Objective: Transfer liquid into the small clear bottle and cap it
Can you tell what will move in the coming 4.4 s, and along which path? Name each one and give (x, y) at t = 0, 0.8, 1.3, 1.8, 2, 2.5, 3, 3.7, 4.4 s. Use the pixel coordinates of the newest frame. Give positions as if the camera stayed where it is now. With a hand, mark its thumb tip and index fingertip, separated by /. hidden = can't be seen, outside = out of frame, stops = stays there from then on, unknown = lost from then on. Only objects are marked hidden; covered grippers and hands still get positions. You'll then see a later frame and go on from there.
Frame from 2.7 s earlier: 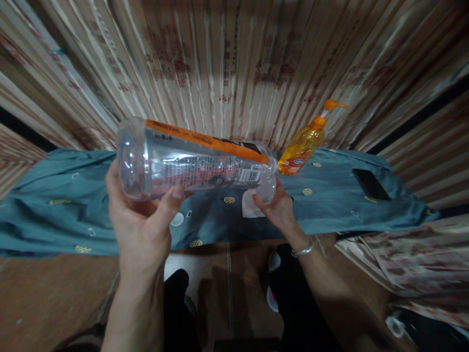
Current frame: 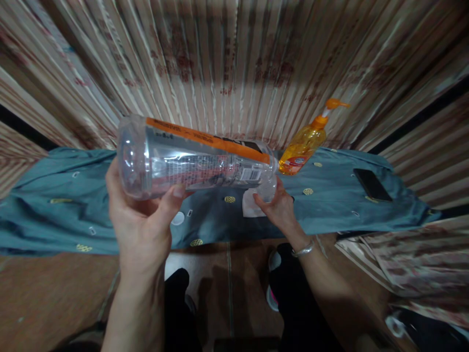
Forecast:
left hand: (190, 191)/(149, 160) (188, 190)/(149, 157) (190, 190)/(151, 158) (188, 188)/(150, 155) (190, 188)/(148, 157) (187, 187)/(146, 154) (186, 185)/(141, 152) (188, 184)/(147, 151) (185, 186)/(145, 157)

